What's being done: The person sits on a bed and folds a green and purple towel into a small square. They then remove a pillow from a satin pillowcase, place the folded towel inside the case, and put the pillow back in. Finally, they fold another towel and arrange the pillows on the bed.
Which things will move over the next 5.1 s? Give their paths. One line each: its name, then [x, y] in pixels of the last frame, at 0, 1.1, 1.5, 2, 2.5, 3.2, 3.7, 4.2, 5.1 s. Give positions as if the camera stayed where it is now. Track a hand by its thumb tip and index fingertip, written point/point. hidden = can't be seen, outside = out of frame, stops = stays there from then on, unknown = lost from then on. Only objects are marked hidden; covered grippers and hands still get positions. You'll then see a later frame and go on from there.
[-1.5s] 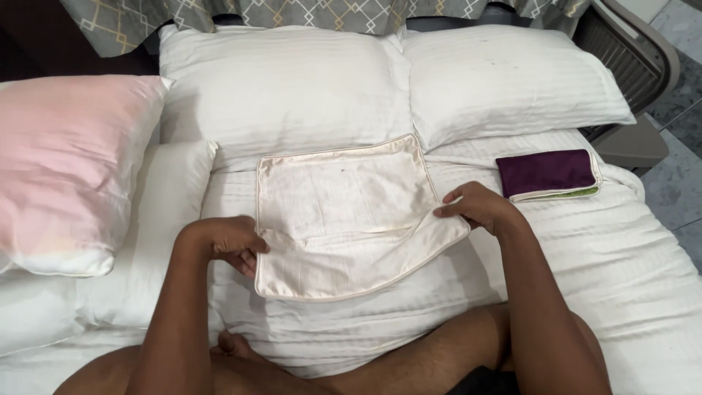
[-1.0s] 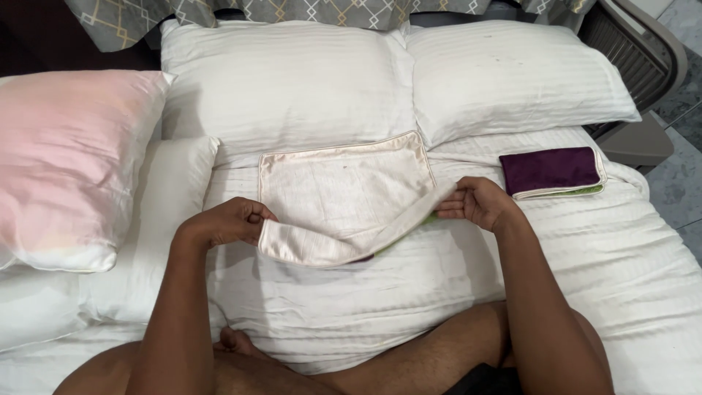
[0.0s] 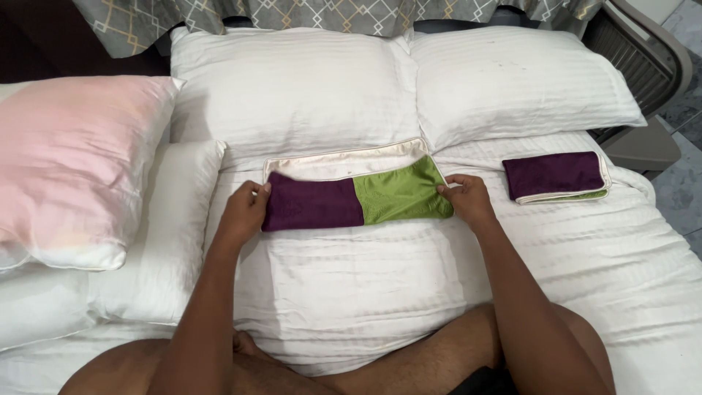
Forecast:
purple and green satin cushion cover: [356, 192] [355, 205] [355, 203] [357, 201] [364, 223] stops
left hand: [270, 186]/[265, 198] [268, 198]/[263, 207] [267, 193]/[261, 198] [266, 196]/[260, 220] [275, 241]/[270, 254] [271, 193]/[266, 199] [297, 190]/[289, 180] [353, 221]/[347, 192] [363, 227]/[361, 276]
right hand: [437, 187]/[436, 186] [435, 188]/[440, 195] [431, 179]/[436, 185] [431, 193]/[447, 211] [446, 228]/[462, 233] [441, 183]/[444, 190] [416, 183]/[427, 171] [365, 218]/[377, 186] [382, 208]/[390, 265]

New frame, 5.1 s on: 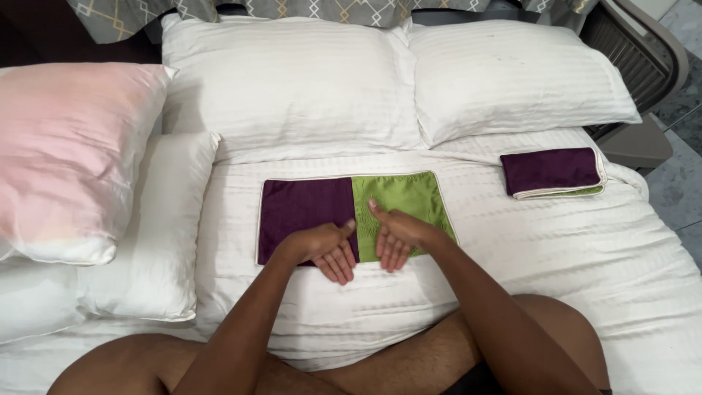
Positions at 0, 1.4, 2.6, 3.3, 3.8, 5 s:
purple and green satin cushion cover: [355, 218] [355, 218] [358, 211] [354, 203] stops
left hand: [354, 215]/[352, 264] [318, 197]/[310, 172] [273, 199]/[264, 214] [266, 198]/[257, 215] [262, 195]/[249, 193] [277, 193]/[257, 177]
right hand: [374, 197]/[381, 253] [362, 200]/[374, 168] [436, 184]/[441, 195] [433, 185]/[439, 187] [420, 178]/[431, 169] [423, 178]/[442, 163]

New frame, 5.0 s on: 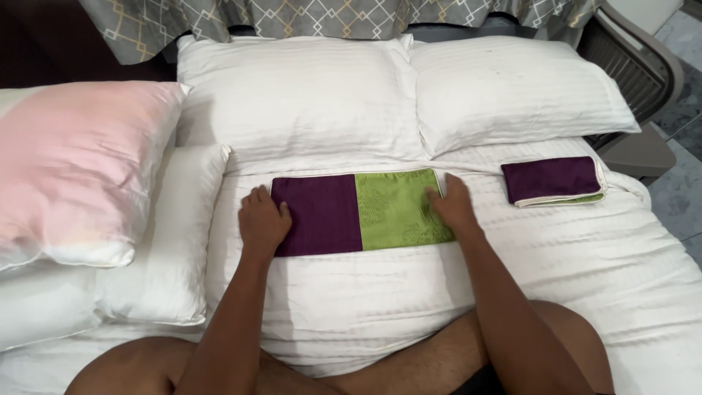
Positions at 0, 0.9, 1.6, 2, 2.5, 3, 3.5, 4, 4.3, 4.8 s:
purple and green satin cushion cover: [360, 213] [362, 204] [372, 206] [381, 200] [384, 200] [386, 199] [390, 201] [400, 206] stops
left hand: [286, 201]/[267, 187] [280, 203]/[274, 223] [336, 192]/[326, 192] [362, 211]/[346, 202] [363, 211]/[352, 215] [392, 217]/[360, 184] [371, 237]/[363, 197] [366, 236]/[373, 205] [371, 240]/[382, 212] [382, 253]/[384, 214]
right hand: [426, 186]/[444, 172] [442, 203]/[452, 212] [414, 187]/[416, 191] [363, 197]/[362, 207] [360, 201]/[355, 205] [394, 188]/[391, 186] [400, 184]/[398, 186] [422, 195]/[424, 196] [432, 193]/[435, 187] [434, 199]/[442, 190]

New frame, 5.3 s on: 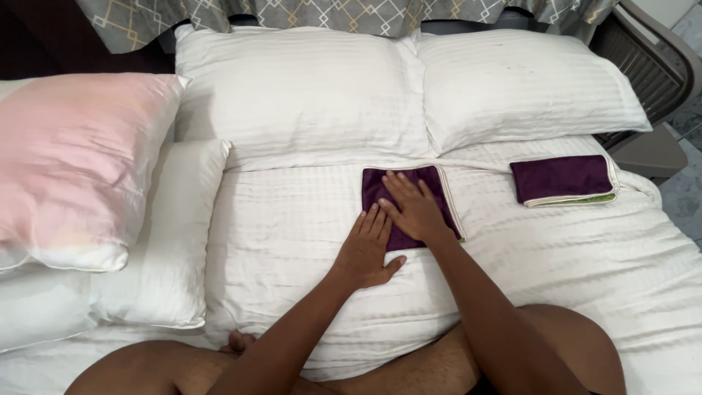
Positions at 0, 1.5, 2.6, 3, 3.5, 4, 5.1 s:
purple and green satin cushion cover: [410, 208] [411, 205] [369, 223] [369, 223] [369, 223] [369, 223] [362, 218]
left hand: [405, 258]/[386, 214] [374, 209]/[364, 209] [356, 212]/[349, 184] [360, 201]/[350, 174] [363, 217]/[351, 188] [356, 218]/[344, 189] [322, 221]/[318, 229]
right hand: [380, 203]/[385, 176] [436, 195]/[448, 206] [367, 211]/[390, 180] [371, 209]/[393, 174] [371, 214]/[396, 184] [372, 220]/[395, 190] [396, 212]/[403, 213]

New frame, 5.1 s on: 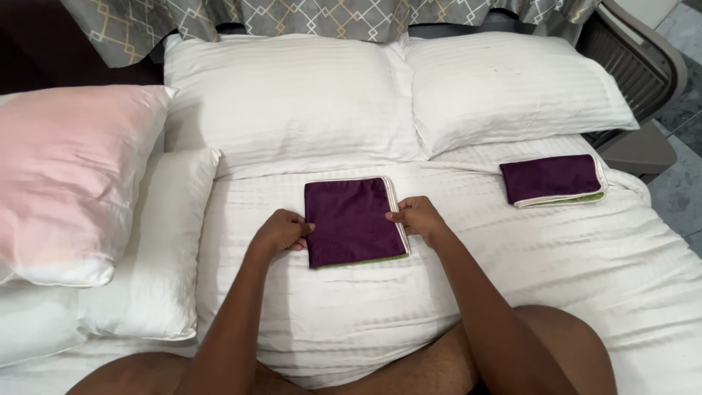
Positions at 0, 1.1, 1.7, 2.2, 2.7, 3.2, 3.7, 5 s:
purple and green satin cushion cover: [353, 223] [350, 226] [353, 241] [351, 239] [351, 239] [354, 244] [353, 212] [425, 194]
left hand: [314, 227]/[310, 235] [306, 227]/[307, 221] [321, 218]/[329, 207] [349, 246]/[353, 215] [342, 245]/[331, 211] [320, 251]/[316, 233] [303, 223]/[310, 219] [382, 196]/[376, 204]
right hand: [386, 215]/[393, 217] [391, 219]/[395, 208] [396, 223]/[387, 222] [342, 245]/[355, 208] [364, 234]/[375, 207] [391, 248]/[391, 230] [406, 217]/[396, 207] [461, 178]/[460, 182]

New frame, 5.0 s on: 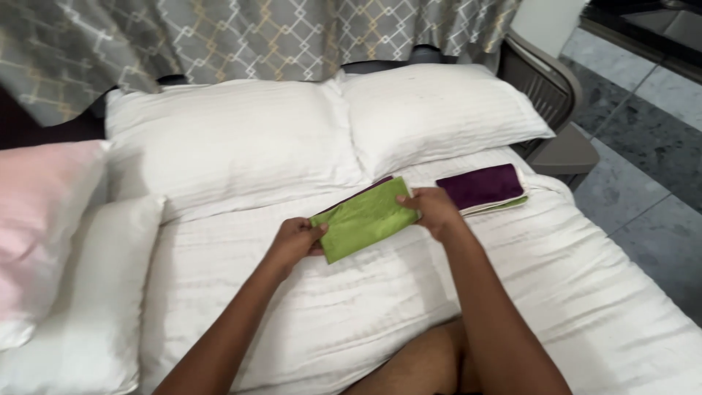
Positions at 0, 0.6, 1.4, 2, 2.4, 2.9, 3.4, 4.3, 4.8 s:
purple and green satin cushion cover: [366, 218] [479, 178] [481, 183] [472, 183] [472, 183] [472, 183] [472, 183] [472, 183] hidden
pink and cream pillow: [38, 230] [38, 230] [38, 230] [38, 230] [38, 230] [38, 230] outside outside outside
left hand: [326, 225]/[322, 233] [445, 173]/[438, 187] [447, 177]/[433, 165] [463, 188]/[465, 168] [423, 183]/[420, 157] [193, 143]/[171, 108] outside outside outside
right hand: [399, 199]/[400, 203] [510, 162]/[513, 168] [510, 169]/[525, 169] [491, 176]/[507, 154] [483, 176]/[500, 136] [289, 151]/[306, 114] outside/[44, 191] outside/[15, 188] outside/[18, 42]

